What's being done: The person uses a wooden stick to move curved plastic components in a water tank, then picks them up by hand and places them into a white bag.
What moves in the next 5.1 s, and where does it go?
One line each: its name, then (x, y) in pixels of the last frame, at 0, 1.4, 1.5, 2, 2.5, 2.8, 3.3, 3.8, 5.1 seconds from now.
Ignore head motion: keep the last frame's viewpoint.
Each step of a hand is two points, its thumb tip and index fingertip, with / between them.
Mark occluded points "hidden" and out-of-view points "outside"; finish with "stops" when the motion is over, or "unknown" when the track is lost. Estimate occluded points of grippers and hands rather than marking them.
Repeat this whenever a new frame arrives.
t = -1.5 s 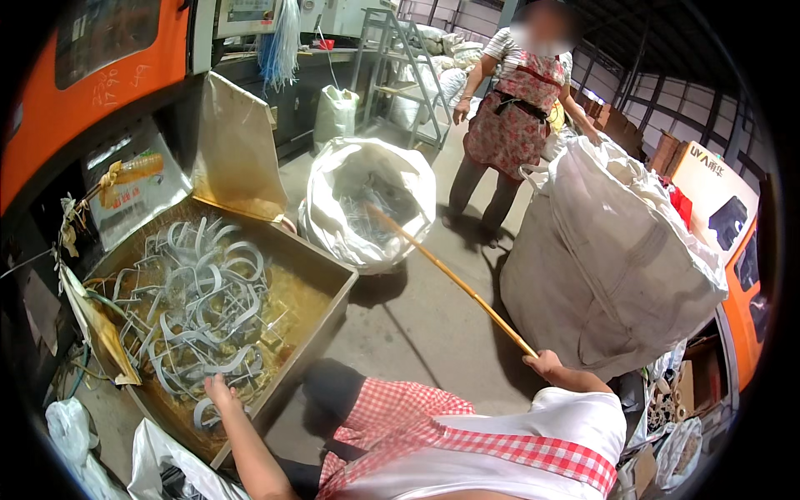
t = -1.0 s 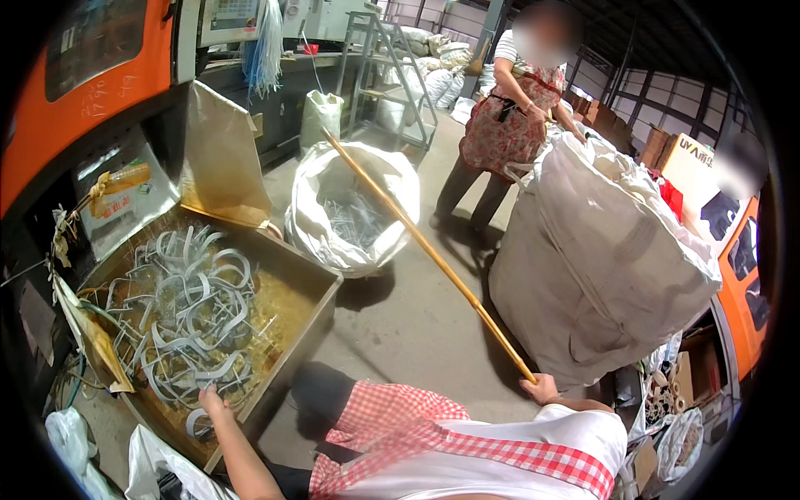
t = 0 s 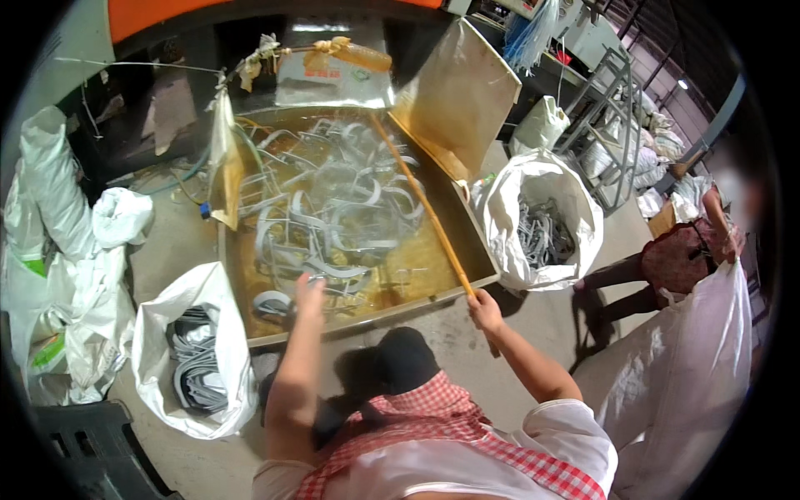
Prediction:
long wooden stick: (438, 231) (427, 263) (425, 246) (396, 233) (401, 249) (406, 256) (402, 252) (407, 257) (395, 245)
left hand: (318, 280)/(305, 272) (321, 277)/(313, 270) (323, 277)/(315, 270) (322, 273)/(315, 265) (401, 304)/(414, 278) (426, 294)/(434, 262) (351, 316)/(349, 298) (353, 321)/(352, 302) (343, 319)/(341, 298)
right hand: (467, 296)/(466, 296) (475, 340)/(472, 326) (467, 326)/(466, 311) (427, 290)/(429, 274) (445, 333)/(447, 319) (439, 343)/(442, 329) (439, 342)/(443, 334) (443, 344)/(447, 340) (447, 332)/(445, 315)

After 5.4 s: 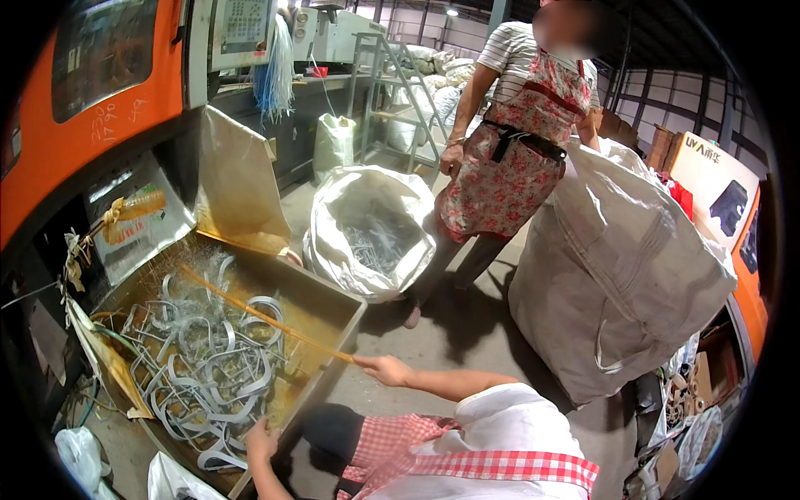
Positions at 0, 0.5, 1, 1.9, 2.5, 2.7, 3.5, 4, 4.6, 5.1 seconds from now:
long wooden stick: (271, 321) (296, 352) (266, 325) (250, 330) (254, 324) (280, 301) (265, 328) (234, 336) (261, 330) (300, 320)
right hand: (366, 371)/(354, 357) (358, 370)/(344, 361) (367, 367)/(356, 353) (349, 368)/(338, 355) (350, 362)/(339, 350) (351, 340)/(342, 326) (341, 353)/(331, 341) (323, 364)/(313, 353) (364, 369)/(356, 358) (400, 369)/(400, 362)

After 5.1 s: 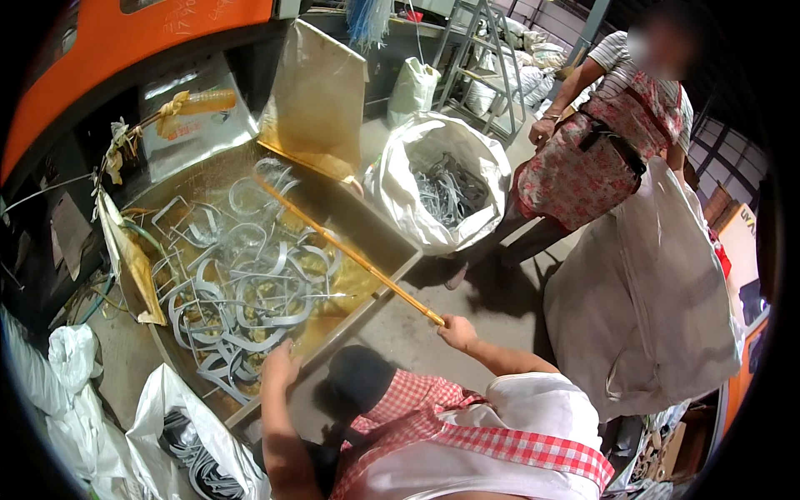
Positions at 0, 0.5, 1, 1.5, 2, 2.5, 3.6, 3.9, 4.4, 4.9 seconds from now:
long wooden stick: (350, 254) (359, 228) (494, 264) (445, 226) (432, 219) (436, 229) stops
left hand: (300, 358)/(289, 340) (302, 357)/(292, 338) (309, 360)/(298, 343) (307, 361)/(296, 345) (302, 361)/(292, 342) (301, 363)/(290, 348) (234, 342)/(230, 337) (232, 350)/(226, 344) (212, 340)/(218, 343) (241, 338)/(252, 342)
right hand: (439, 330)/(440, 323) (462, 345)/(463, 344) (509, 361)/(513, 370) (452, 251)/(473, 231) (417, 278)/(419, 257) (335, 322)/(329, 315) (229, 390)/(211, 352) (232, 369)/(229, 352) (274, 320)/(260, 291) (625, 392)/(620, 391)

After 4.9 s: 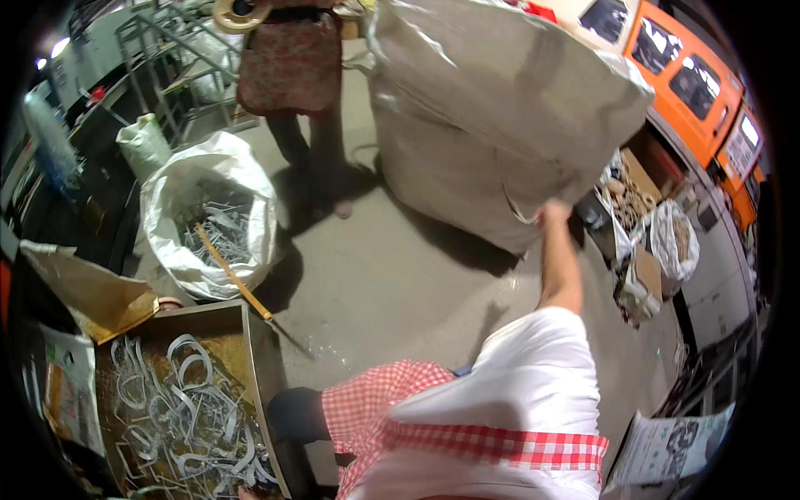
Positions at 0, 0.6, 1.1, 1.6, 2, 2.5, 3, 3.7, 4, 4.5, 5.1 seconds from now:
left hand: (244, 483)/(252, 475) (239, 489)/(250, 488) (243, 488)/(246, 486) (244, 482)/(240, 481) (247, 480)/(240, 478) (250, 472)/(245, 472) (252, 471)/(248, 470) (248, 464)/(246, 464) (248, 461)/(248, 461) (244, 455)/(243, 455) (241, 453)/(241, 454)
right hand: (542, 206)/(536, 209) (404, 301)/(408, 295) (372, 333)/(367, 323) (374, 338)/(368, 328) (384, 338)/(379, 329) (394, 342)/(391, 333) (396, 344)/(393, 334) (406, 343)/(403, 333) (417, 339)/(413, 327) (544, 225)/(563, 227) (576, 214)/(583, 215)

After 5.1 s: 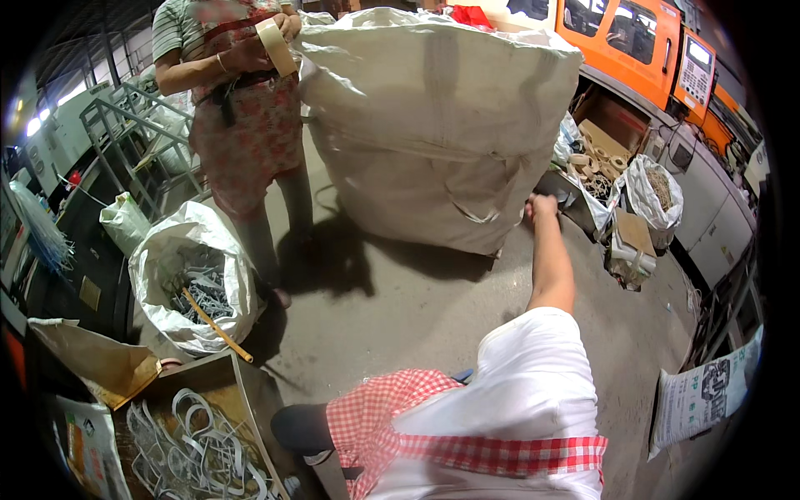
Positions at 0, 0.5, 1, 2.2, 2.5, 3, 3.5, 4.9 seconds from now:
left hand: (260, 493)/(262, 494) (260, 483)/(262, 485) (260, 478)/(262, 480) outside stops
right hand: (530, 197)/(539, 196) (538, 211)/(540, 213) (602, 9)/(630, 15) (437, 300)/(441, 298) (538, 191)/(554, 192) (441, 286)/(445, 289) (428, 314)/(430, 305) (409, 335)/(414, 326)

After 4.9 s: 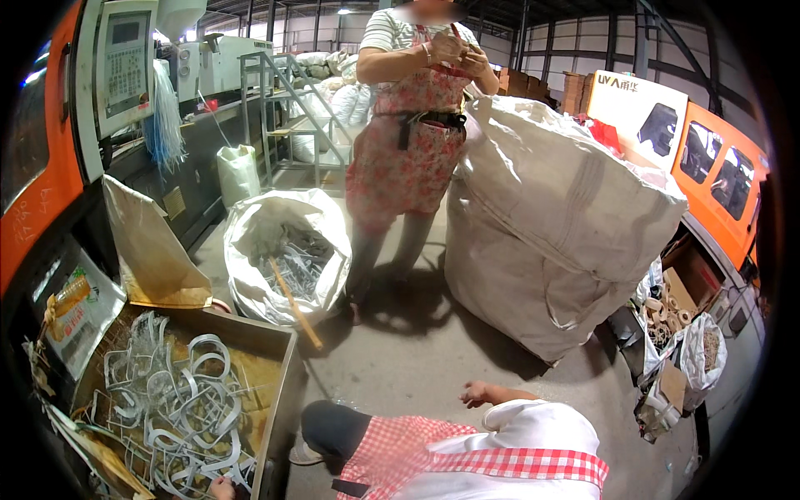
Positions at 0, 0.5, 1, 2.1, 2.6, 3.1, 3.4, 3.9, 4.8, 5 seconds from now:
curved gray plastic component: hidden hidden hidden (205, 415) (205, 415) (205, 415) (205, 415) (205, 415) (208, 414) (175, 387)
left hand: (227, 475)/(227, 473) (230, 472)/(229, 473) (228, 478)/(226, 477) (243, 477)/(232, 474) (233, 464)/(221, 459) (235, 469)/(223, 464) (232, 467)/(220, 462) (233, 470)/(222, 464) stops
right hand: (457, 396)/(463, 391) (539, 344)/(540, 345) (420, 382)/(422, 374) (265, 409)/(259, 399) (155, 369)/(148, 336) (64, 298)/(61, 262) (203, 387)/(189, 374) (232, 407)/(212, 385) (235, 441)/(226, 435) (193, 385)/(193, 382)

